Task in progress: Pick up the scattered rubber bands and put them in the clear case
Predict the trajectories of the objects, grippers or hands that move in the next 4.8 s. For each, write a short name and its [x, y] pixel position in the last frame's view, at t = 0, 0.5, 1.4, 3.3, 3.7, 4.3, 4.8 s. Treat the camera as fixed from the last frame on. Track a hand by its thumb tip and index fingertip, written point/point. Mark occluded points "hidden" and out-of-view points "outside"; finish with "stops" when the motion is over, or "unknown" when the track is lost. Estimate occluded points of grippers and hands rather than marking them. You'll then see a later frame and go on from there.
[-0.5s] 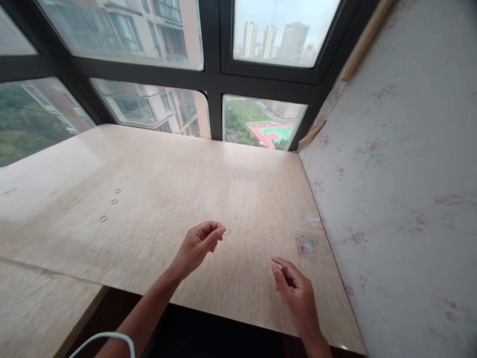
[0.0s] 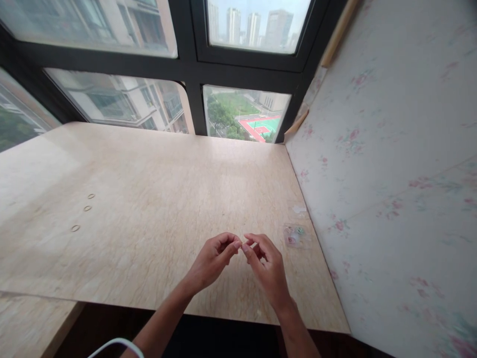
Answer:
small rubber band: [241, 246] [258, 251] [308, 236] hidden hidden hidden hidden
small rubber band: [75, 228] [75, 228] [75, 228] [88, 224] [162, 208] [263, 214] hidden
left hand: [241, 241]/[240, 250] [257, 250]/[259, 256] [256, 255]/[259, 258] [83, 225]/[91, 227] [158, 208]/[165, 211] [261, 216]/[260, 218] [299, 234]/[304, 237]
right hand: [246, 245]/[243, 241] [264, 254]/[260, 258] [316, 240]/[309, 235] unknown

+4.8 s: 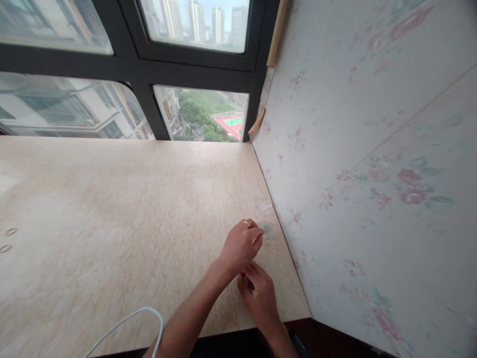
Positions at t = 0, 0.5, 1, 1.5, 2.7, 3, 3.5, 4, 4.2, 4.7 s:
small rubber band: [5, 249] [5, 249] [5, 249] [5, 249] [31, 259] [38, 262] [74, 264] [195, 255] [228, 252] [264, 243]
left hand: [261, 235]/[266, 237] [254, 234]/[260, 233] [129, 263]/[144, 255] [60, 295]/[77, 283] [62, 294]/[76, 283] [59, 294]/[76, 282] [52, 295]/[74, 283] [56, 297]/[73, 283] [61, 294]/[74, 282] [88, 287]/[96, 279]
right hand: [243, 275]/[235, 277] [243, 275]/[234, 274] [224, 274]/[222, 270] [53, 261]/[47, 259] [34, 260]/[42, 252] [47, 261]/[46, 262] [73, 262]/[80, 255] [197, 253]/[202, 254] [229, 255]/[233, 251] [267, 242]/[268, 239]

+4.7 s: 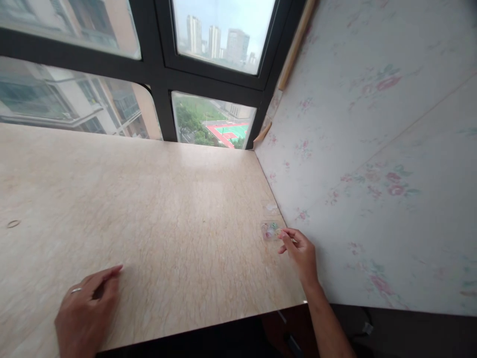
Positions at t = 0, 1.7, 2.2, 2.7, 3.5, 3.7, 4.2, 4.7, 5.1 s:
small rubber band: [13, 224] hidden [40, 222] [145, 198] [244, 214] [258, 220] hidden hidden hidden
left hand: [114, 276]/[120, 269] [4, 230]/[13, 237] [36, 213]/[44, 219] [143, 192]/[143, 198] [244, 210]/[242, 213] [258, 219]/[258, 217] [280, 228]/[284, 229] [238, 235]/[243, 233] [226, 238]/[231, 238]

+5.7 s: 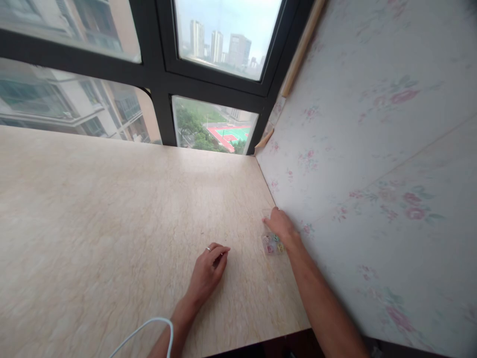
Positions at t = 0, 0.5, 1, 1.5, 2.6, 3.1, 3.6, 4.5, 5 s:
clear plastic lid with white label: [268, 217] [256, 215] [249, 248] [246, 273] [274, 253] [275, 242] stops
left hand: [224, 253]/[230, 252] [224, 254]/[231, 254] [235, 268]/[224, 228] [237, 296]/[246, 247] [274, 273]/[265, 241] [284, 256]/[274, 229] [278, 254]/[270, 230] [275, 256]/[270, 234] [274, 259]/[267, 231]
right hand: [265, 219]/[270, 213] [264, 212]/[249, 212] [259, 231]/[240, 245] [249, 244]/[228, 268] [279, 266]/[275, 241] [286, 252]/[279, 235] [282, 252]/[276, 236] stops

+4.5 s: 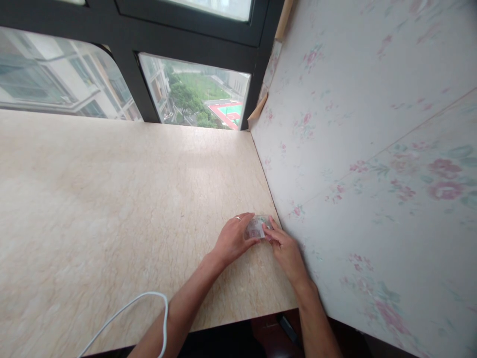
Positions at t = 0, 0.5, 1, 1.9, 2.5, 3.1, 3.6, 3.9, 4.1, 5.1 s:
left hand: [259, 239]/[256, 216] [258, 242]/[252, 214] [192, 265]/[194, 246] [117, 272]/[129, 267] [105, 288]/[109, 293] [115, 281]/[122, 282] [124, 273]/[132, 267] [126, 273]/[133, 266] [127, 272]/[133, 266] [131, 268]/[136, 263]
right hand: [270, 236]/[260, 223] [267, 236]/[262, 221] [214, 283]/[207, 262] [178, 254]/[178, 262] [178, 255]/[177, 264] [178, 255]/[177, 267] [180, 271]/[178, 277] [217, 276]/[213, 272] [243, 257]/[243, 240] [254, 239]/[257, 212]

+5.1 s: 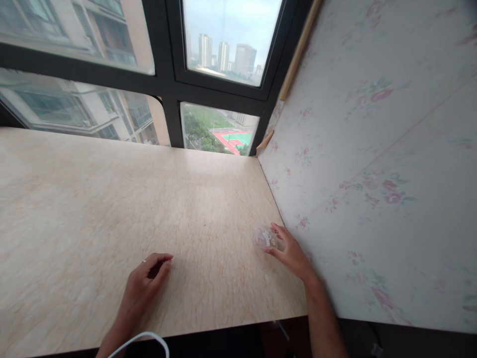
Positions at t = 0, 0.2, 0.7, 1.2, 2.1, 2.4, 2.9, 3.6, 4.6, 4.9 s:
clear plastic case: [267, 238] [257, 236] [184, 237] [159, 232] [153, 238] [158, 241] [141, 248] [21, 250] [176, 231] [233, 242]
clear plastic lid with white label: [267, 236] [256, 234] [184, 234] [158, 229] [153, 235] [160, 237] [169, 218] [237, 244] [263, 221] [268, 213]
bunch of colorful rubber bands: hidden hidden hidden hidden hidden hidden [141, 250] hidden [48, 248] [48, 248]
left hand: [171, 262]/[171, 260] [170, 261]/[172, 261] [170, 263]/[165, 240] [160, 240]/[162, 227] [147, 247]/[162, 226] [156, 241]/[167, 228] [113, 247]/[145, 232] [41, 239]/[23, 239] [178, 240]/[174, 211] [242, 251]/[233, 218]
right hand: [268, 246]/[270, 223] [258, 245]/[263, 221] [182, 251]/[188, 221] [163, 236]/[163, 222] [150, 247]/[148, 239] [160, 245]/[155, 245] [169, 228]/[167, 215] [236, 236]/[230, 236] [268, 216]/[259, 218] [275, 210]/[263, 208]

